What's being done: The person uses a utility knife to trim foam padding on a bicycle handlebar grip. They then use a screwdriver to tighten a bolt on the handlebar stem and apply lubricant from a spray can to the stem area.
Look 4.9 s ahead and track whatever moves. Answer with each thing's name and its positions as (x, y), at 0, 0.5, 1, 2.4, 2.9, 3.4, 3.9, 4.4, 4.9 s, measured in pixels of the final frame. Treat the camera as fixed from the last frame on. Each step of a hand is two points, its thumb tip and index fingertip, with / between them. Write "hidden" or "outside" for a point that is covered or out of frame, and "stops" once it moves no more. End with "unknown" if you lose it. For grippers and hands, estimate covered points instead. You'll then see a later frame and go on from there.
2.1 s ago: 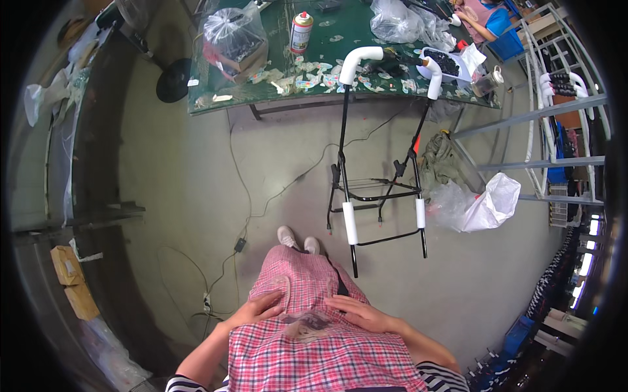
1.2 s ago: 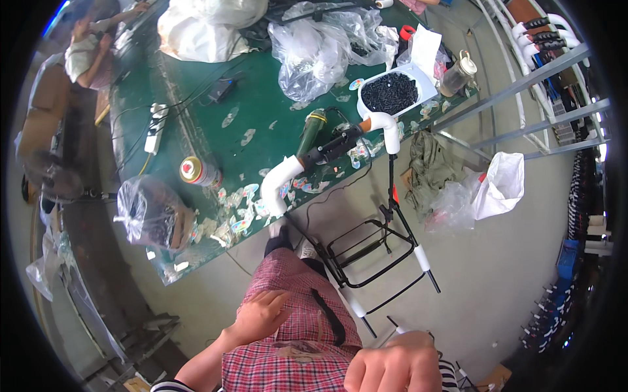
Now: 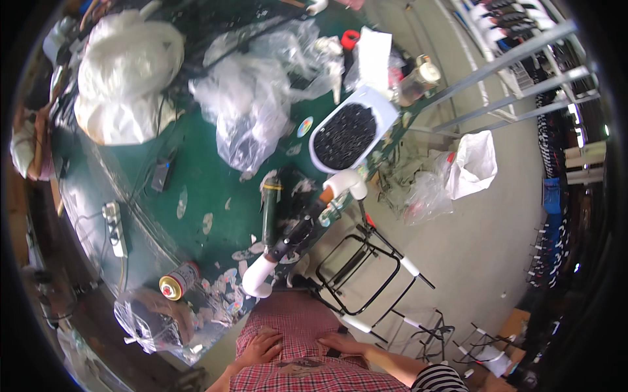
left hand: (279, 350)/(281, 337) (262, 334)/(256, 317) (248, 384)/(248, 374) outside outside outside outside outside outside
right hand: (320, 339)/(311, 331) (314, 340)/(310, 331) (324, 360)/(322, 353) (341, 349)/(341, 341) outside outside outside outside outside

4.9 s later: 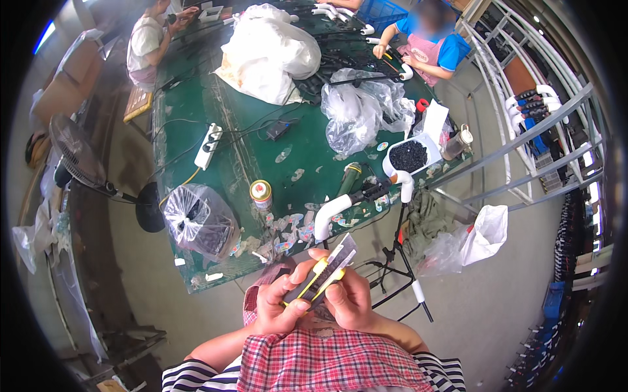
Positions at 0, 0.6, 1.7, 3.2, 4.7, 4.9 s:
yellow and black utility knife: (320, 275) (318, 276) (307, 283) (290, 280) (314, 266) (314, 269)
left hand: (306, 303)/(302, 265) (311, 304)/(300, 288) (291, 298)/(279, 267) (265, 294)/(248, 262) (307, 296)/(304, 286) (308, 297)/(301, 288)
right hand: (328, 290)/(311, 250) (347, 261)/(347, 235) (378, 260)/(349, 247) (352, 268)/(358, 260) (329, 273)/(321, 250) (328, 278)/(320, 251)

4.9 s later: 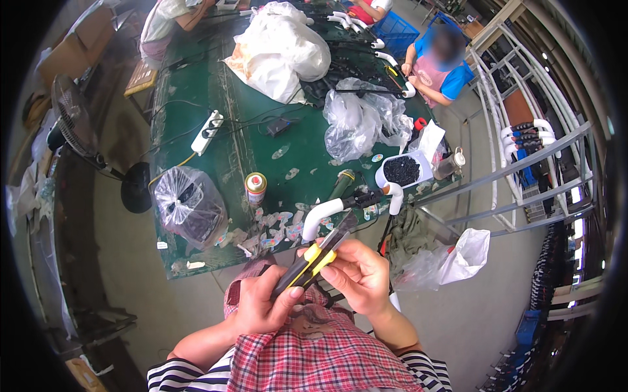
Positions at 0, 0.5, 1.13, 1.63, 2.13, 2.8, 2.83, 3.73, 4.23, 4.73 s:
yellow and black utility knife: (312, 262) (305, 257) (302, 255) (302, 254) (302, 257) (303, 259) (302, 259) (333, 260) (334, 242) (342, 238)
left hand: (302, 290)/(294, 281) (285, 276)/(272, 237) (269, 274)/(267, 236) (273, 275)/(267, 234) (271, 278)/(268, 237) (278, 282)/(275, 239) (280, 282)/(277, 238) (328, 267)/(334, 271) (343, 250)/(331, 250) (345, 244)/(339, 233)
right hand: (325, 271)/(321, 244) (350, 264)/(356, 217) (360, 239)/(358, 222) (355, 243)/(361, 215) (362, 246)/(362, 221) (369, 243)/(364, 226) (368, 245)/(364, 225) (347, 253)/(339, 243) (368, 218)/(365, 216) (368, 211)/(362, 213)

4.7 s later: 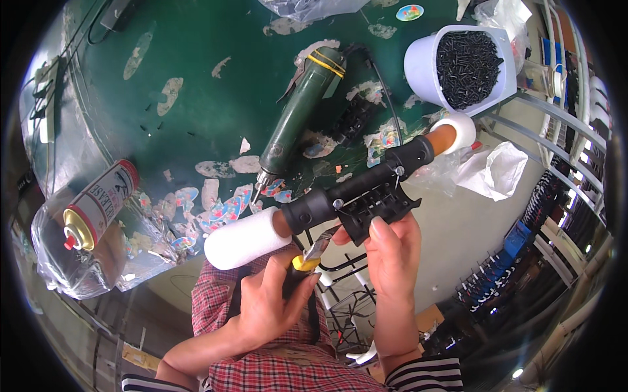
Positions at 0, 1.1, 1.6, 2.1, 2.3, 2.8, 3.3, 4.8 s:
yellow and black utility knife: (303, 265) (311, 251) (315, 255) (311, 261) (305, 265) (348, 279) (340, 280) (330, 298)
left hand: (309, 277)/(295, 257) (318, 263)/(306, 232) (324, 272)/(322, 239) (318, 277)/(320, 246) (315, 282)/(312, 247) (357, 299)/(357, 255) (347, 304)/(351, 258) (331, 314)/(336, 281)
right hand: (374, 219)/(359, 194) (376, 230)/(375, 182) (390, 229)/(384, 178) (392, 225)/(374, 179) (386, 219)/(374, 177) (367, 216)/(374, 189) (360, 222)/(364, 194) (351, 240)/(359, 194)

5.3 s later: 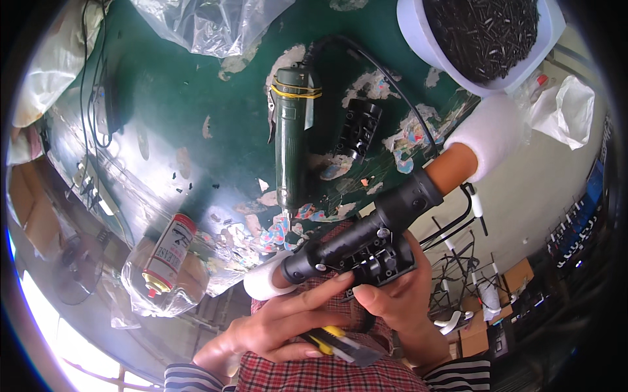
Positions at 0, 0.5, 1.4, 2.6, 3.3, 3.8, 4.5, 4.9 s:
yellow and black utility knife: (325, 339) (251, 323) (226, 312) (222, 300) (224, 292) (226, 313) (239, 262) (223, 263)
left hand: (314, 358)/(336, 320) (233, 323)/(256, 299) (243, 284)/(239, 275) (252, 274)/(246, 284) (254, 263)/(247, 272) (252, 288)/(253, 282) (240, 276)/(267, 245) (223, 273)/(269, 252)
right hand: (350, 293)/(373, 227) (352, 297)/(363, 228) (351, 301)/(357, 236) (348, 300)/(356, 232) (343, 312)/(348, 224) (343, 311)/(348, 227) (343, 303)/(353, 229) (342, 303)/(348, 229)

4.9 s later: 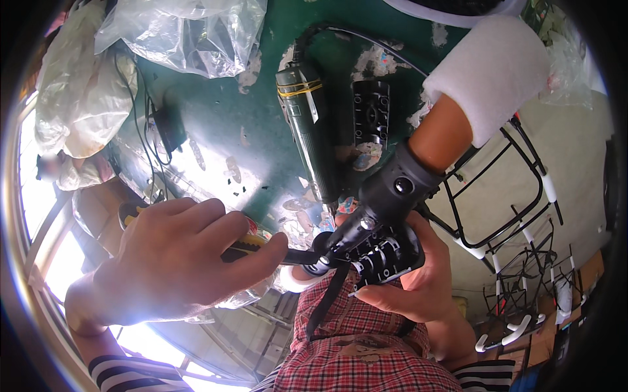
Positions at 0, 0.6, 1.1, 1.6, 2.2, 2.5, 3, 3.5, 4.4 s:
yellow and black utility knife: (235, 249) (235, 250) (232, 237) (237, 253) (236, 242) (238, 247) (231, 222) (241, 238) (249, 239)
left hand: (239, 258)/(277, 242) (240, 258)/(274, 241) (236, 241)/(261, 234) (241, 249)/(266, 245) (240, 241)/(266, 238) (241, 248)/(271, 241) (238, 231)/(263, 224) (256, 244)/(255, 238) (267, 246)/(273, 244)
right hand: (352, 300)/(366, 221) (352, 301)/(366, 224) (353, 301)/(368, 226) (352, 302)/(367, 227) (351, 301)/(369, 225) (352, 299)/(368, 226) (353, 299)/(367, 226) (351, 302)/(368, 224) (319, 307)/(335, 214)

